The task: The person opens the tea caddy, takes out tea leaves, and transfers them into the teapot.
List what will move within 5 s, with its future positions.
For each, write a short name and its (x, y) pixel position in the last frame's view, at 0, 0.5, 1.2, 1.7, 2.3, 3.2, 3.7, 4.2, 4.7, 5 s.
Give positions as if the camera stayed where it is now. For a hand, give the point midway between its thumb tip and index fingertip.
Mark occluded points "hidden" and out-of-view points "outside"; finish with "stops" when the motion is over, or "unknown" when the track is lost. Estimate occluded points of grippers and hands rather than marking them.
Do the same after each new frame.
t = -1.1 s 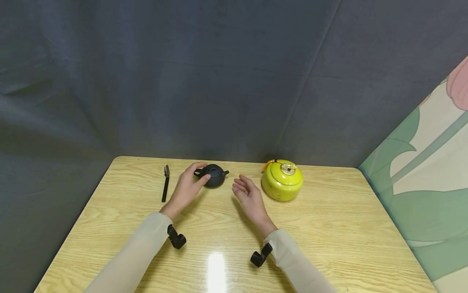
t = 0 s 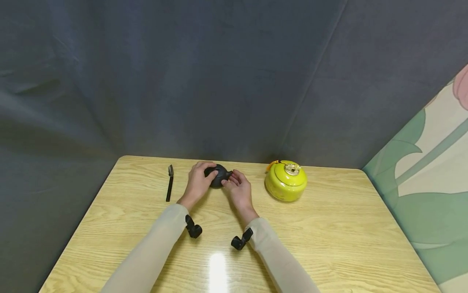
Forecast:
black teapot lid: (217, 171) (218, 170) (217, 168) (215, 172) (212, 195) (213, 206) stops
left hand: (222, 167) (224, 167) (222, 164) (220, 168) (219, 193) (220, 204) (219, 200) (224, 204) (234, 211) (240, 212)
right hand: (234, 175) (231, 172) (228, 173) (228, 173) (228, 173) (228, 174) (234, 174) (246, 181) (261, 193) (268, 197)

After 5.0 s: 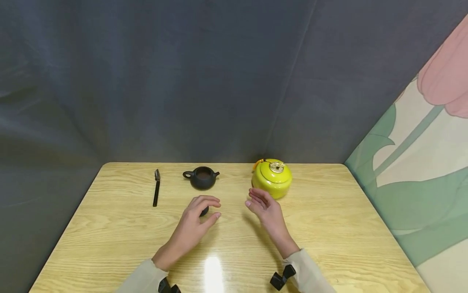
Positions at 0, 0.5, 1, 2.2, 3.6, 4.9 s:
yellow caddy lid with tassel: (275, 170) (275, 170) (275, 170) (275, 170) (275, 170) (275, 155)
left hand: (227, 211) (239, 208) (245, 201) (263, 173) (281, 163) (280, 150)
right hand: (255, 195) (268, 198) (277, 198) (291, 182) (286, 174) (286, 173)

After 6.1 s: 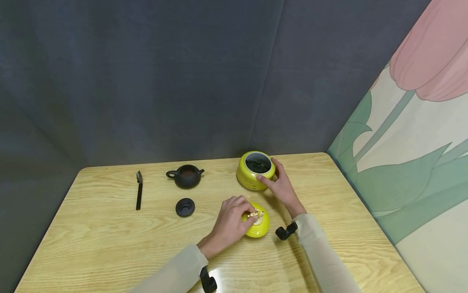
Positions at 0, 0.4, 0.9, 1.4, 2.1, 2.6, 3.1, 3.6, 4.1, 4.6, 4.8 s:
yellow caddy lid with tassel: (254, 220) (257, 229) stops
left hand: (261, 216) (264, 226) (264, 226) (233, 210) (160, 203) (145, 206) (144, 207) (137, 205) (136, 201) (131, 196) (126, 193)

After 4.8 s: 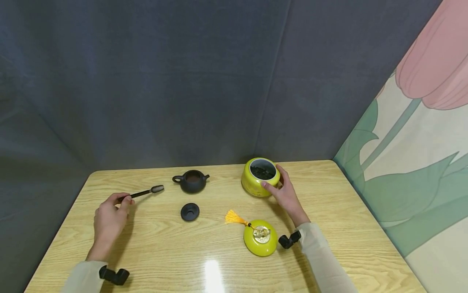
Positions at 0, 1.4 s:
dark tea scoop: (140, 194) (199, 173)
left hand: (134, 196) (194, 174)

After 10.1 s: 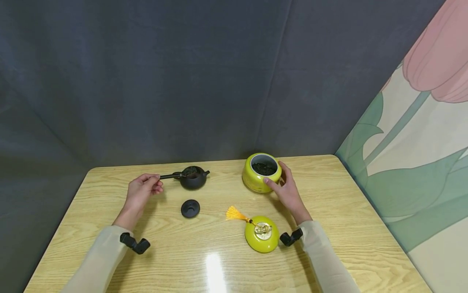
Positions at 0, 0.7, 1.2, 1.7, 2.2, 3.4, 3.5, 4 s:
dark tea scoop: (172, 176) (173, 175) (175, 172) (184, 173) (177, 168) (212, 169) (216, 170) (229, 167)
left hand: (165, 176) (167, 175) (177, 172) (188, 178) (177, 167) (206, 169) (209, 168) (224, 165)

